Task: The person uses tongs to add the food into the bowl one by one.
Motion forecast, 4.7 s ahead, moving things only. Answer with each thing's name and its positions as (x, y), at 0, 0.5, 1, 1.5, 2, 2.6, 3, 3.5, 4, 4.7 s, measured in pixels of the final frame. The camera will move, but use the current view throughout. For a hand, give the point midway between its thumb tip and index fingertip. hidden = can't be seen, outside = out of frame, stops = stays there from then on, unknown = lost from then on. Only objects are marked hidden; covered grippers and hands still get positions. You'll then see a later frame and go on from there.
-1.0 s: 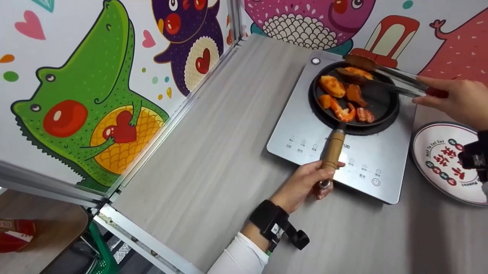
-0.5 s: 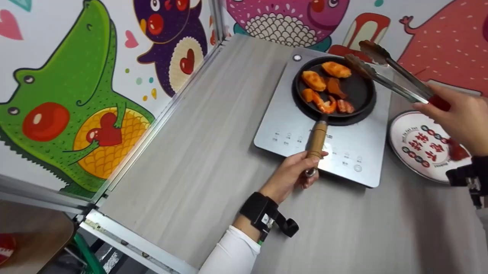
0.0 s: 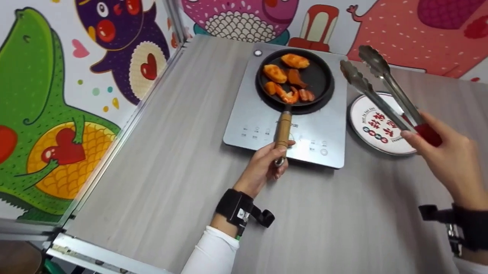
metal tongs with red handle: (394, 103) (432, 137) (435, 143) (432, 146) (435, 153) (433, 154) (433, 155) (434, 154) (435, 149) (405, 119)
dark red piece of meat: (407, 120) (407, 120) (407, 120) (407, 120) (407, 120) (407, 120) (414, 123) (417, 121) (419, 114) (390, 84)
right hand: (413, 126) (447, 167) (445, 173) (444, 175) (444, 179) (441, 177) (441, 177) (443, 178) (443, 172) (412, 143)

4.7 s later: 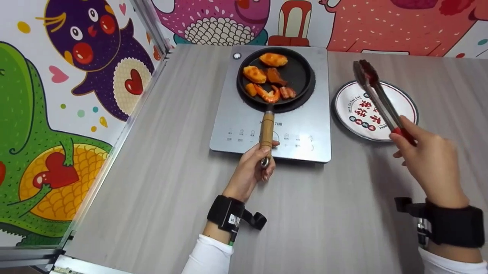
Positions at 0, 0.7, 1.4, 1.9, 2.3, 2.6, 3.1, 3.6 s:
metal tongs with red handle: (385, 105) (338, 88) (316, 96) (314, 96) (320, 96) (338, 108) (382, 166) (407, 195)
dark red piece of meat: (368, 72) (323, 58) (299, 73) stops
right hand: (394, 129) (350, 115) (329, 118) (329, 119) (336, 118) (355, 135) (407, 195) (434, 223)

